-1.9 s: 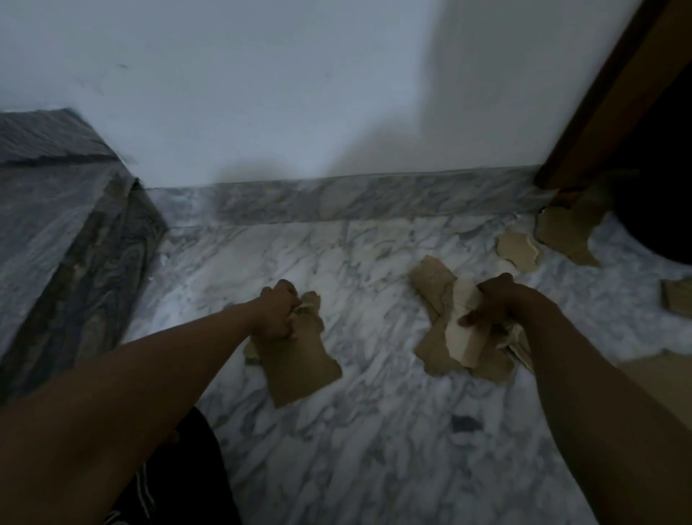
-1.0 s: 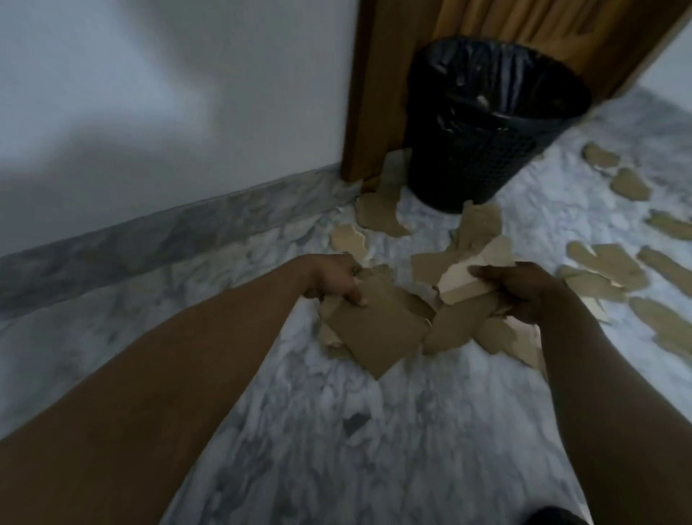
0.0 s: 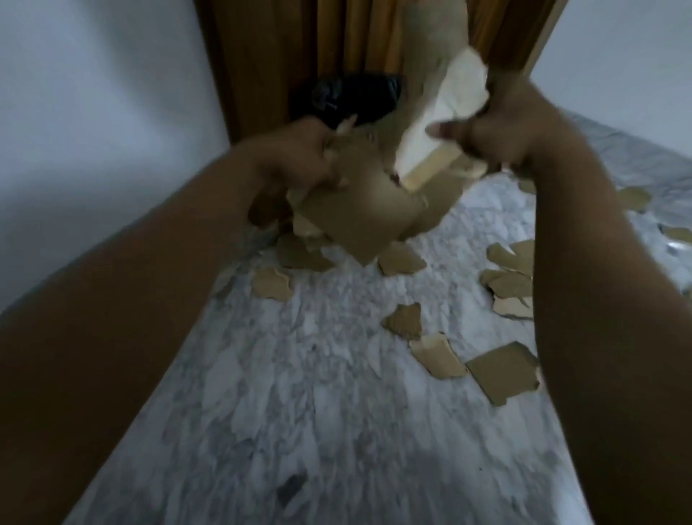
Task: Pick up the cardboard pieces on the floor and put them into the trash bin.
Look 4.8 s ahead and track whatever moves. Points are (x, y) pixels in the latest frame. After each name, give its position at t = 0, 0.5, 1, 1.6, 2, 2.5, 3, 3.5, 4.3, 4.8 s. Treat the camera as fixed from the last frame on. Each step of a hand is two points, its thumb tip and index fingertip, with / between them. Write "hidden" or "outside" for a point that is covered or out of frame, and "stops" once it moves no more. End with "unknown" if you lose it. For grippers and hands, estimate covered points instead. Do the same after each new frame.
bunch of brown cardboard pieces: (357, 206) (347, 158) (339, 118) stops
bunch of small cardboard scraps: (436, 355) (436, 355) (436, 355) (438, 359) (429, 345) (430, 355) (404, 280) (427, 272) (290, 288) (265, 286)
bunch of flat cardboard pieces: (504, 371) (504, 371) (504, 371) (496, 371) (502, 357) (480, 328) (462, 304) (473, 290) (353, 262) (331, 264)

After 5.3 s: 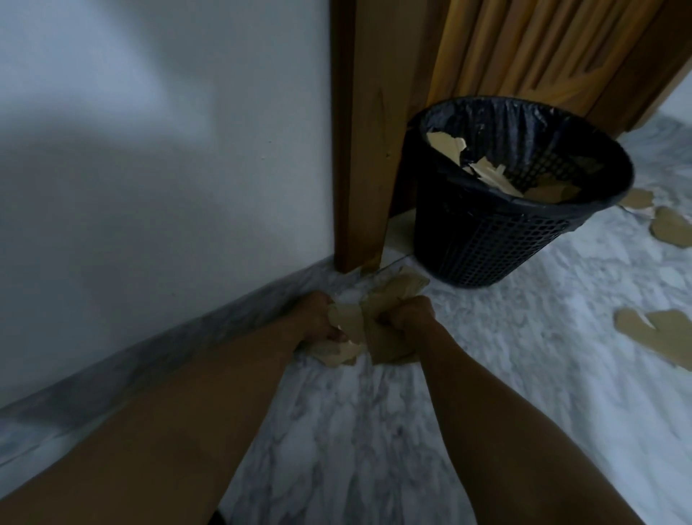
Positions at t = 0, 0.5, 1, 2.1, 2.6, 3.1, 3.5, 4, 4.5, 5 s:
black plastic trash bin: (506, 195) (506, 195) (506, 195) (506, 195) outside outside outside outside stops
bunch of flat cardboard pieces: (389, 316) (396, 293) (380, 295) (526, 170) hidden hidden hidden hidden hidden hidden
bunch of angular cardboard pieces: (657, 333) (657, 333) (657, 333) (657, 333) (657, 333) (657, 333) (657, 333) (657, 333) (670, 340) outside
left hand: (350, 340)/(329, 305) (345, 329)/(318, 311) (349, 332)/(325, 314) (472, 148)/(452, 107) (632, 112)/(599, 77) outside outside outside (663, 340)/(668, 324) outside
right hand: (374, 310)/(403, 307) (390, 277)/(400, 286) (378, 289)/(388, 284) (586, 182)/(624, 185) outside outside outside outside outside outside

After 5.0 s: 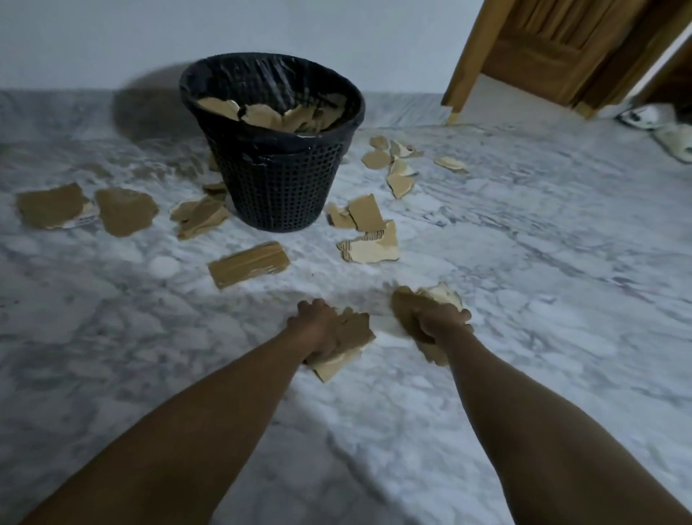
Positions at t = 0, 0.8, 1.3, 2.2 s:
bunch of angular cardboard pieces: (341, 342) (361, 317) (260, 292) (277, 280)
bunch of rounded cardboard pieces: (422, 319) (481, 366) (318, 338) (360, 273)
left hand: (334, 340)/(332, 316) (365, 311)/(344, 305) (264, 290)/(244, 269) (282, 280)/(258, 252)
right hand: (423, 308)/(448, 312) (509, 354)/(507, 371) (314, 318)/(333, 316) (355, 267)/(354, 247)

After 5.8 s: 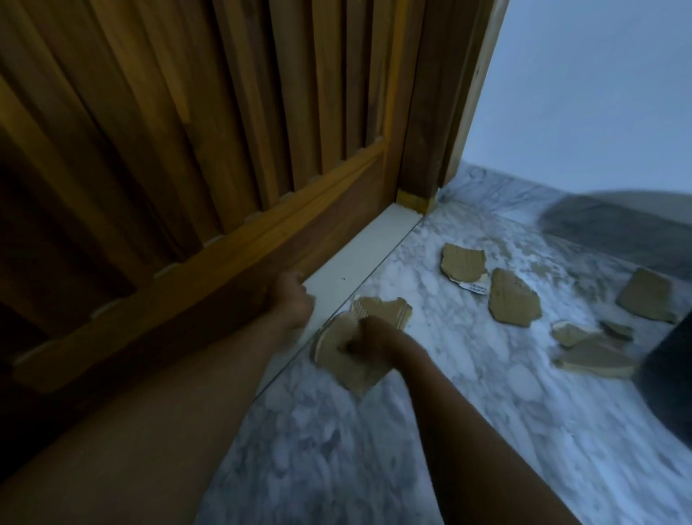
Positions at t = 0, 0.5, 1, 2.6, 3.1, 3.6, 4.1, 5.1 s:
bunch of torn cardboard scraps: hidden (400, 326) (403, 334) (493, 349) (518, 328) (539, 309) (483, 261) (503, 282)
bunch of torn cardboard pieces: hidden hidden (551, 351) (585, 354) (574, 359) (563, 364) (573, 333) (597, 287)
left hand: (299, 298)/(298, 284) (420, 317)/(396, 299) (413, 359)/(379, 297) (496, 369)/(482, 330) unknown

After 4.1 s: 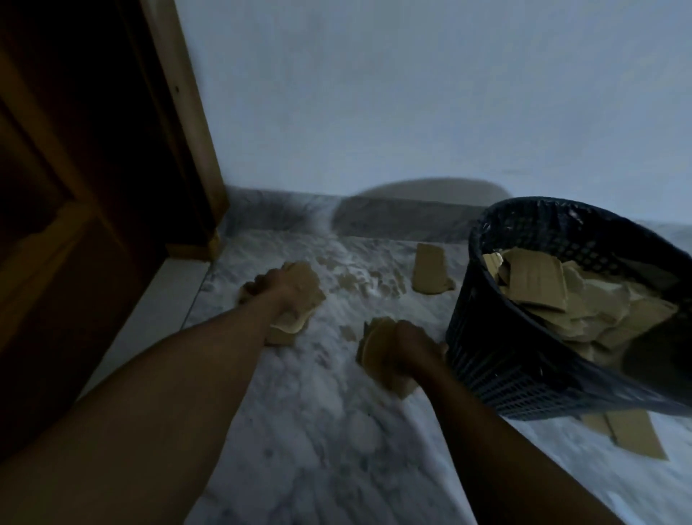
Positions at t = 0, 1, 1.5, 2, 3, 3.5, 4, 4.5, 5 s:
black plastic trash bin: (568, 314) (568, 314) (568, 314) (568, 314) (656, 272) outside outside outside outside
bunch of torn cardboard scraps: (290, 301) (319, 310) (320, 267) (581, 233) hidden hidden hidden hidden hidden
bunch of torn cardboard pieces: (387, 355) (395, 279) (374, 249) (645, 230) hidden hidden hidden hidden hidden
left hand: (305, 300)/(277, 271) (329, 298)/(303, 274) (334, 238)/(317, 253) (584, 213)/(590, 227) (608, 202)/(567, 201) outside outside outside (575, 320)/(561, 299)
right hand: (388, 341)/(396, 333) (388, 275)/(417, 281) (371, 258)/(379, 233) (680, 207)/outside outside outside outside outside (628, 400)/(670, 420)

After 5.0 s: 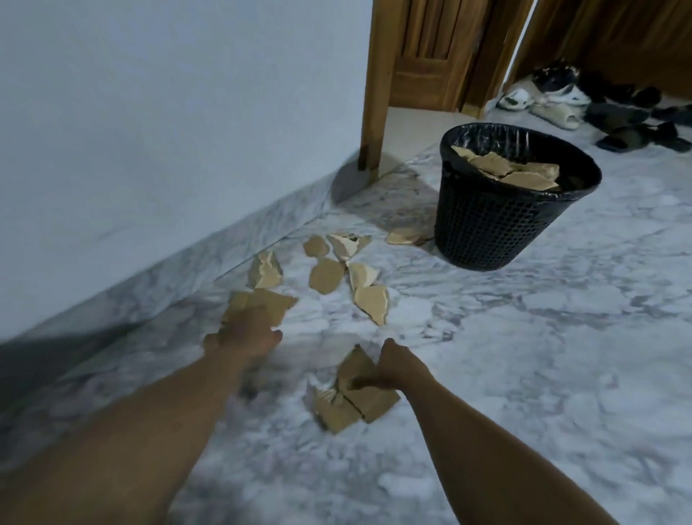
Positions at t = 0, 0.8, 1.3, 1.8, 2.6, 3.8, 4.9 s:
stack of brown cardboard scraps: hidden (259, 353) (227, 363) (249, 336) (255, 345) (277, 313) (281, 268)
stack of brown cardboard pieces: (365, 384) (367, 348) (352, 311) (345, 336) (306, 316) (320, 274) (339, 301)
left hand: (283, 331)/(267, 313) (261, 349)/(246, 335) (233, 370)/(207, 338) (241, 344)/(255, 307) (245, 349)/(254, 320) (280, 311)/(245, 294) (282, 268)/(260, 253)
right hand: (346, 383)/(385, 359) (360, 342)/(356, 350) (343, 302)/(363, 297) (332, 325)/(354, 316) (297, 304)/(306, 305) (320, 263)/(335, 268) (332, 291)/(339, 290)

